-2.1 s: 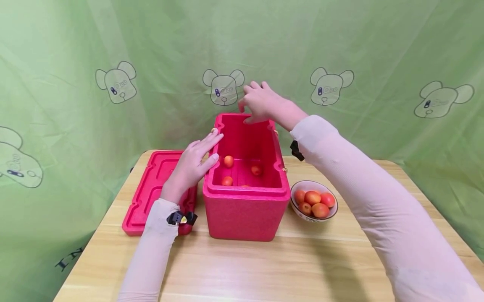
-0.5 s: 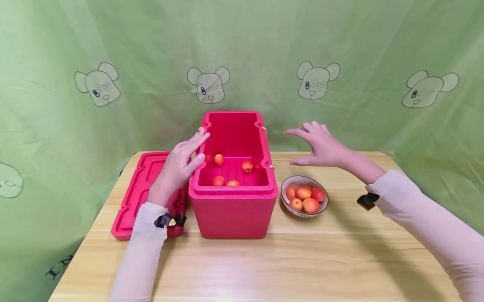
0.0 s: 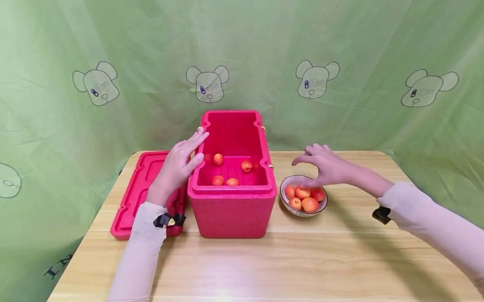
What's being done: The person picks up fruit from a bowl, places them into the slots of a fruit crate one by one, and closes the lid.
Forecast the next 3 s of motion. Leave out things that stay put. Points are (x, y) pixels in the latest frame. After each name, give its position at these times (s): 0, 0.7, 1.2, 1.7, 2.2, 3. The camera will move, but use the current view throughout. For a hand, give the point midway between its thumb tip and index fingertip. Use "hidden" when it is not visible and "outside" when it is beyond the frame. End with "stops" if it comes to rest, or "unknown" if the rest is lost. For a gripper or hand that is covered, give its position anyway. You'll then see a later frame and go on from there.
small orange fruit: (302, 192) (302, 192) (301, 189) (300, 186) (299, 174) (273, 122)
right hand: (308, 177) (314, 188) (312, 189) (310, 187) (309, 174) (284, 124)

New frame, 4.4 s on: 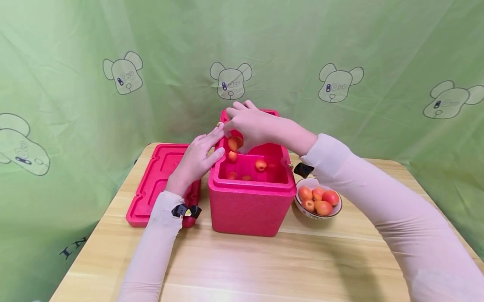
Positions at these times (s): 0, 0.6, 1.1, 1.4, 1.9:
small orange fruit: (233, 143) (236, 154) (241, 159) hidden hidden
right hand: (246, 146) (249, 156) (250, 165) (250, 166) (255, 159)

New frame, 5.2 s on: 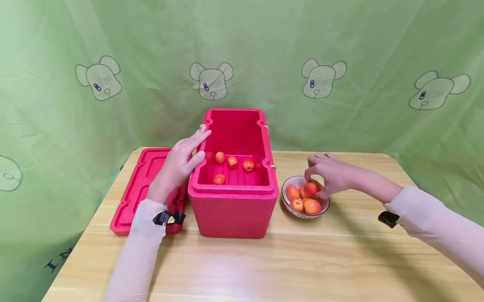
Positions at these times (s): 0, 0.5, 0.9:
small red-orange fruit: (312, 188) (310, 178) (299, 156)
right hand: (324, 189) (321, 181) (311, 159)

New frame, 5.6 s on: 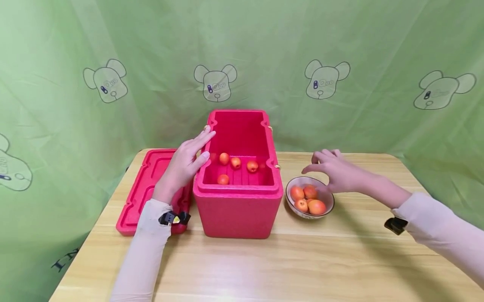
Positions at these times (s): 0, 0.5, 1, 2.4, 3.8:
small orange fruit: (310, 192) (310, 192) (310, 192) (313, 188) (301, 154)
right hand: (320, 181) (320, 191) (321, 193) (323, 188) (314, 157)

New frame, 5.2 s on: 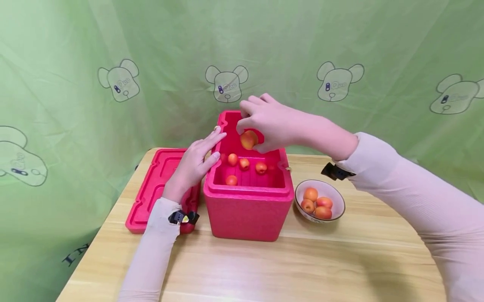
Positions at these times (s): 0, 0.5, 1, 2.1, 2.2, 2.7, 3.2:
small orange fruit: (249, 140) (246, 153) (242, 156) (238, 160) (237, 160) hidden hidden
right hand: (260, 144) (259, 156) (256, 158) (249, 161) (249, 163) (247, 162) (252, 154)

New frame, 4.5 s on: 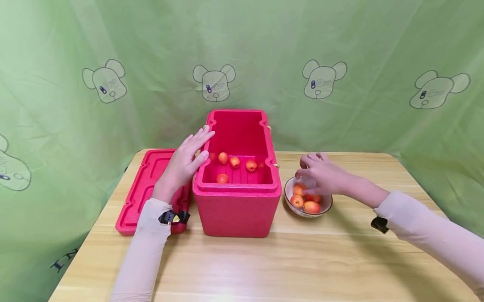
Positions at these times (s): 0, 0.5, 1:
small orange fruit: (299, 190) (299, 188) (303, 177)

